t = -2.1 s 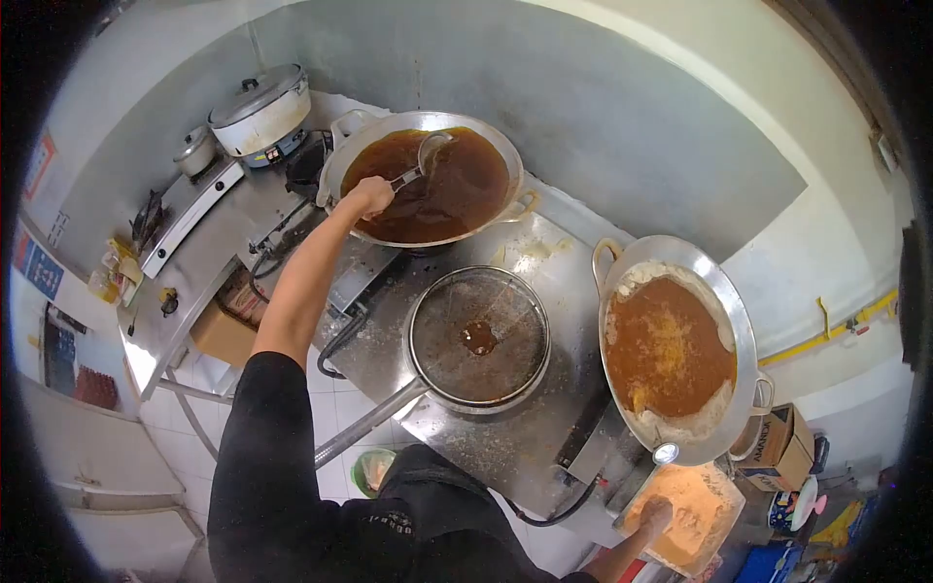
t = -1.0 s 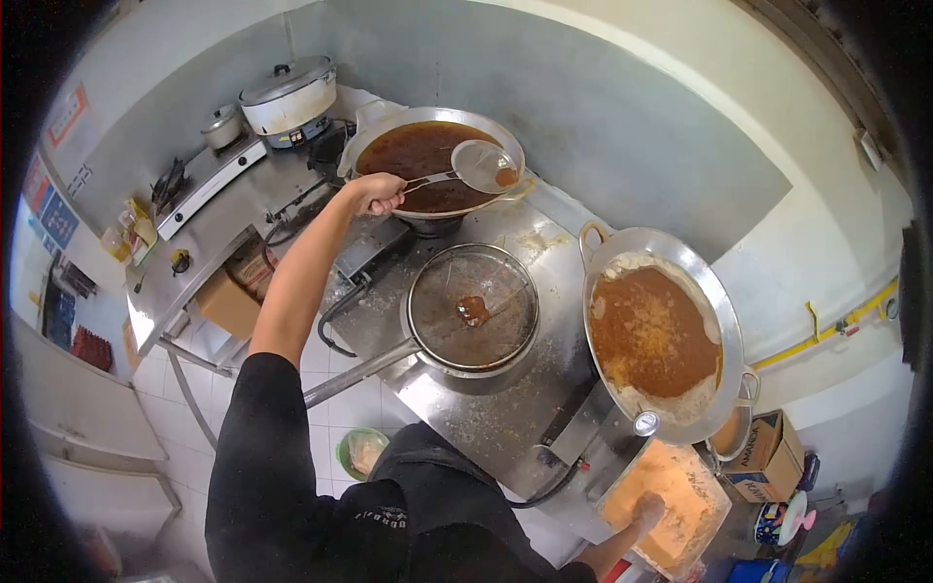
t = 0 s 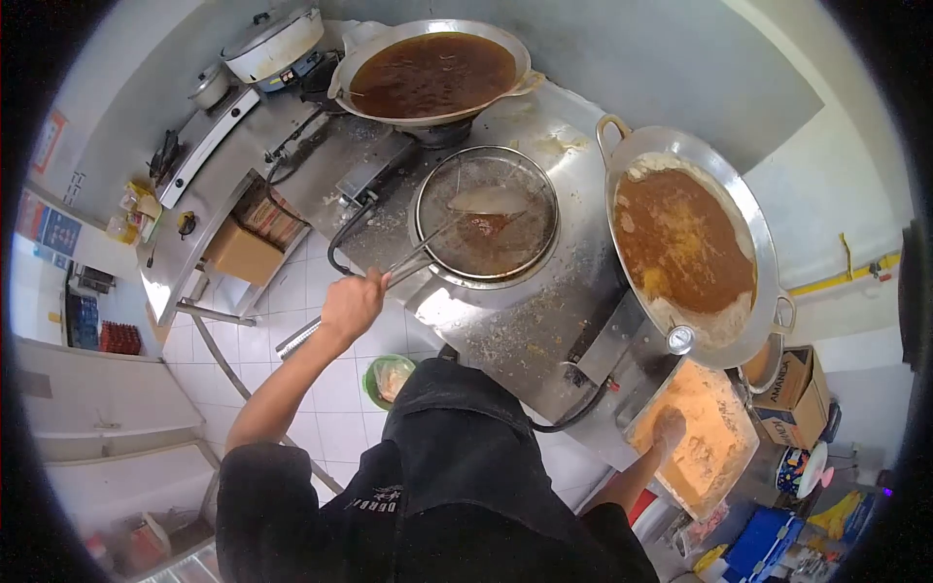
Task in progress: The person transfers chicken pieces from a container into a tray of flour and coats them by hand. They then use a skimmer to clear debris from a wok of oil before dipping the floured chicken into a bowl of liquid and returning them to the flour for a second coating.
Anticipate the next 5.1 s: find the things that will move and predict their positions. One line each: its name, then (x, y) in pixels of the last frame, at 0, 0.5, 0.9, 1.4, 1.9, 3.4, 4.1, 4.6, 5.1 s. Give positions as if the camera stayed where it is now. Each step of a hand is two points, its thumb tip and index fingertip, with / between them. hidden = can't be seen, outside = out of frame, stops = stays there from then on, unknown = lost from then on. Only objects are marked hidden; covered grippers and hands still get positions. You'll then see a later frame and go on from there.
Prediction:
fine-mesh skimmer with wire handle: (485, 204) (462, 178) (378, 23) (365, 50) (407, 65) (466, 78) (497, 217) (421, 73) (355, 42)
left hand: (389, 274)/(370, 280) (362, 253)/(356, 289) (305, 88)/(304, 121) (317, 78)/(313, 82) (339, 83)/(323, 98) (338, 129)/(317, 162) (398, 276)/(381, 287) (312, 162)/(311, 203) (317, 77)/(314, 83)
right hand: (664, 404)/(667, 414) (662, 410)/(662, 420) (664, 413)/(665, 420) (665, 413)/(665, 422) (665, 412)/(666, 420) (672, 423)/(671, 432) (676, 421)/(673, 429) (672, 422)/(673, 428) (671, 411)/(672, 419)

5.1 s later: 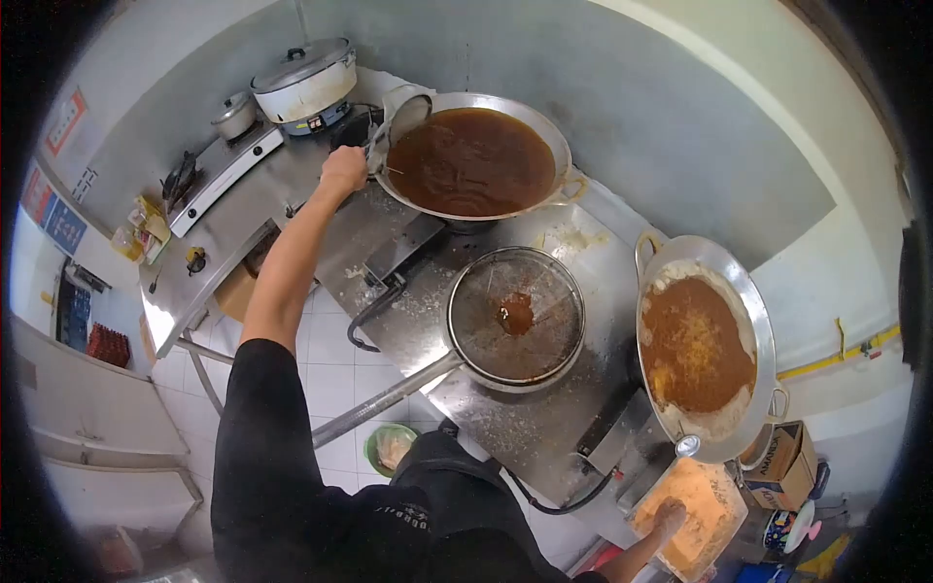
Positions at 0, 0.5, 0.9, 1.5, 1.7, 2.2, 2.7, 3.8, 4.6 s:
fine-mesh skimmer with wire handle: (407, 120) (459, 145) (493, 164) (526, 167) (522, 158) (536, 297) (527, 325) (538, 346) (538, 346)
left hand: (362, 152)/(356, 156) (404, 167)/(393, 171) (424, 175)/(405, 198) (440, 173)/(426, 195) (431, 172)/(418, 197) (451, 352)/(429, 362) (460, 407)/(440, 402) (523, 540)/(517, 534) (642, 516)/(629, 507)
right hand: (669, 495)/(669, 500) (669, 498)/(669, 505) (667, 498)/(667, 504) (666, 502)/(666, 505) (666, 504)/(667, 507) (664, 497)/(663, 503) (667, 503)/(665, 509) (713, 523)/(716, 525) (661, 536)/(669, 515)

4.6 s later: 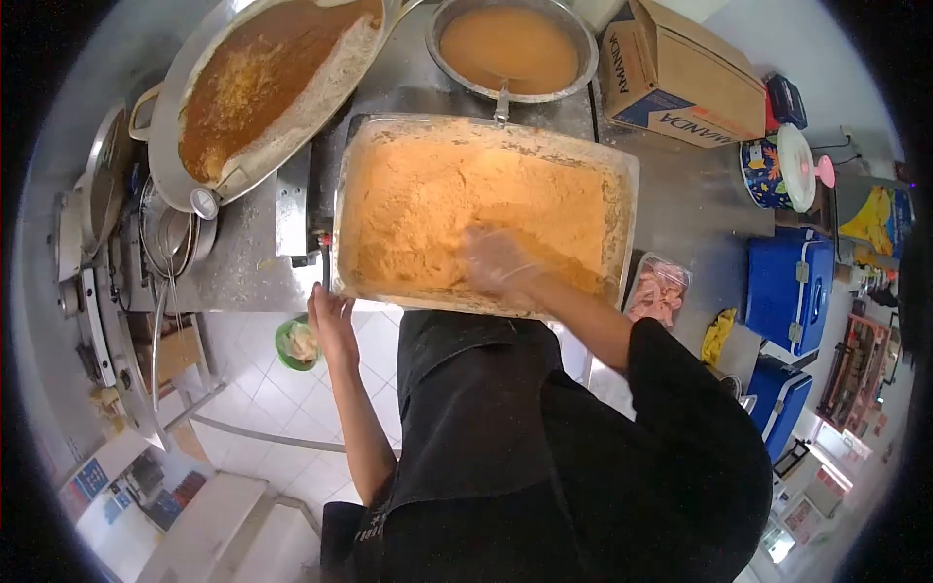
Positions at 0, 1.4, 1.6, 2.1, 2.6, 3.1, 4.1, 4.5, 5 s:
handful of floured chicken pieces: hidden hidden hidden (527, 213) hidden hidden (528, 218) (555, 214) (534, 212)
left hand: (317, 286)/(323, 278) (384, 380)/(387, 380) (395, 386)/(396, 386) (402, 390)/(404, 387) (397, 393)/(402, 392) (396, 385)/(400, 384) (407, 389)/(414, 386) (411, 394)/(417, 391) (405, 388)/(411, 387)
right hand: (467, 273)/(453, 238) (526, 271)/(521, 242) (541, 262)/(533, 236) (528, 270)/(526, 248) (518, 272)/(516, 237) (515, 265)/(508, 233) (521, 213)/(515, 195) (556, 212)/(551, 191) (525, 209)/(522, 185)

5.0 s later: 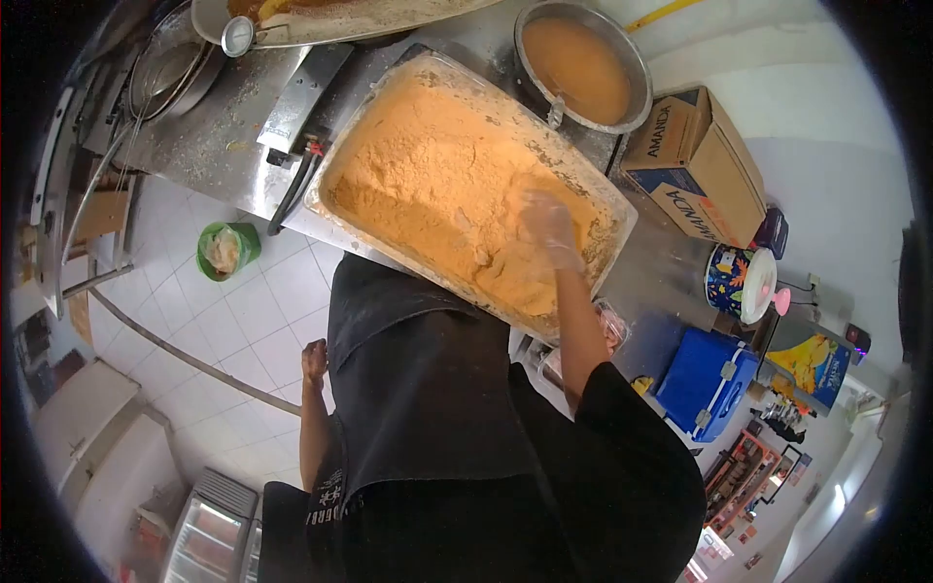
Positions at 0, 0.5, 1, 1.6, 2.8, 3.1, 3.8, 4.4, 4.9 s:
rectangular tray of orange flour: (469, 194) (469, 194) (469, 194) (469, 194) (496, 181) (488, 177) stops
handful of floured chicken pieces: (528, 216) (532, 228) (523, 238) (543, 234) (623, 135) (591, 68) hidden hidden hidden
left hand: (320, 336)/(325, 337) (321, 338)/(328, 339) (322, 344)/(326, 343) (321, 346)/(325, 345) (430, 228)/(448, 224) (431, 218)/(449, 217) (443, 237)/(444, 226) (425, 238)/(432, 224) (431, 242)/(440, 235)
right hand: (524, 209)/(530, 187) (529, 228)/(532, 211) (514, 247)/(513, 224) (530, 237)/(532, 221) (623, 132)/(619, 118) (587, 58)/(587, 58) (493, 213)/(495, 190) (538, 225)/(538, 223) (533, 240)/(535, 239)

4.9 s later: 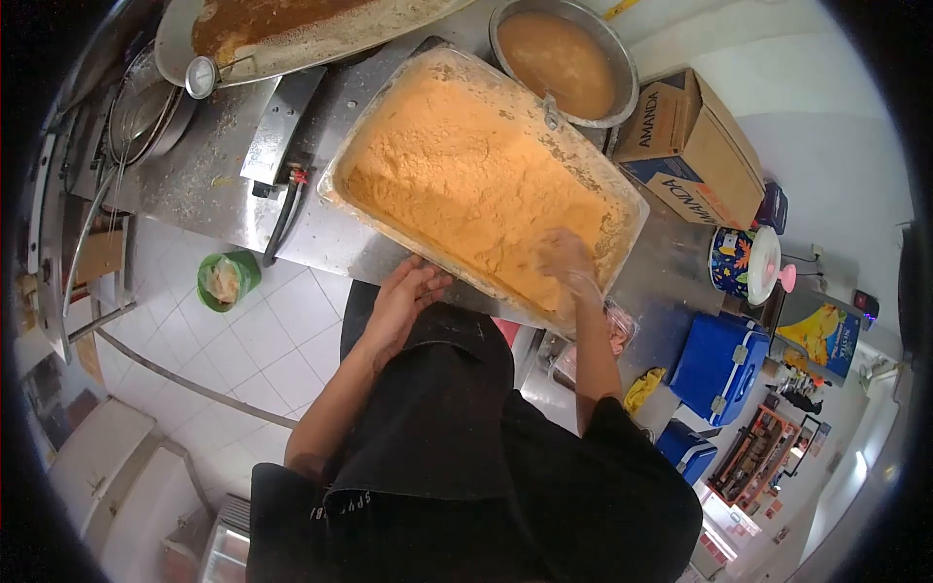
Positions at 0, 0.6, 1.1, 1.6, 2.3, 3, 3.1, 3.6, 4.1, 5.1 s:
small metal strainer with flat handle: (550, 95) (550, 95) (550, 95) (550, 95) (550, 95) (550, 95) (550, 95) (550, 95) (550, 95) (562, 73)
floured chicken piece: hidden (555, 241) (592, 79) (563, 64) stops
left hand: (429, 264)/(438, 254) (431, 259)/(445, 256) (428, 254)/(443, 258) (434, 251)/(432, 245) (434, 249)/(435, 252) (435, 246)/(437, 250) (433, 247)/(435, 251) (435, 247)/(437, 249) (435, 249)/(436, 253) (582, 85)/(585, 95)
right hand: (533, 246)/(535, 245) (544, 242)/(544, 235) (600, 60)/(595, 55) (571, 149)/(568, 148) (521, 271)/(532, 240) (530, 261)/(535, 251) (544, 257)/(551, 257) (515, 226)/(514, 218) (546, 224)/(546, 207) (539, 212)/(545, 220)

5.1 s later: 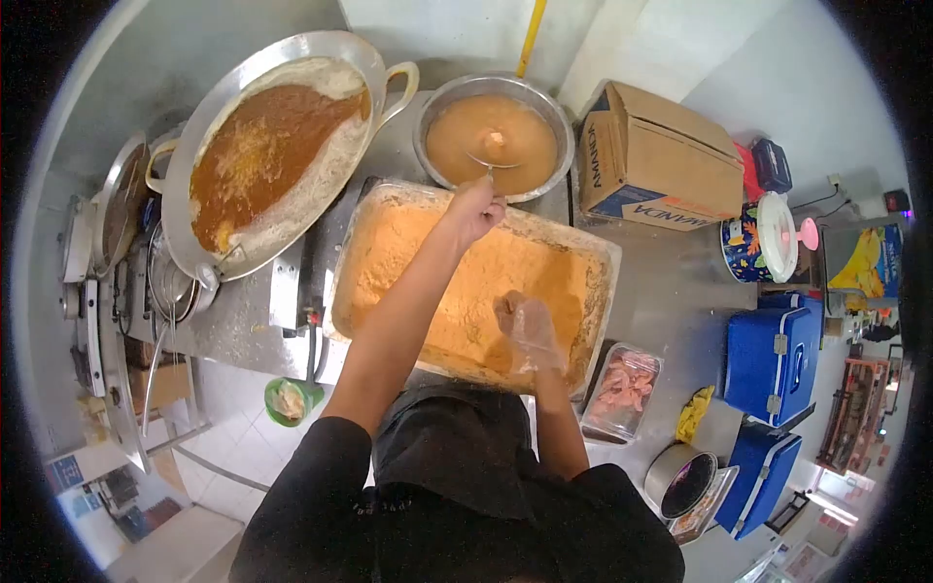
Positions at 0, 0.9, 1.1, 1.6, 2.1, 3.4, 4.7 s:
small metal strainer with flat handle: (493, 154) (522, 144) (513, 151) (516, 154) (469, 137) (504, 150) (484, 132)
handful of floured chicken pieces: hidden (528, 146) (522, 145) (518, 152) (481, 141) (514, 148) (490, 130)
left hand: (495, 171)/(502, 178) (496, 211)/(491, 206) (479, 202)/(470, 213) (471, 201)/(464, 216) (453, 197)/(456, 213) (465, 219)/(455, 227) (473, 196)/(476, 208)
right hand: (500, 302)/(510, 306) (500, 309)/(512, 314) (504, 312)/(512, 317) (504, 312)/(514, 315) (508, 315)/(519, 320) (516, 321)/(522, 323) (521, 321)/(531, 328)

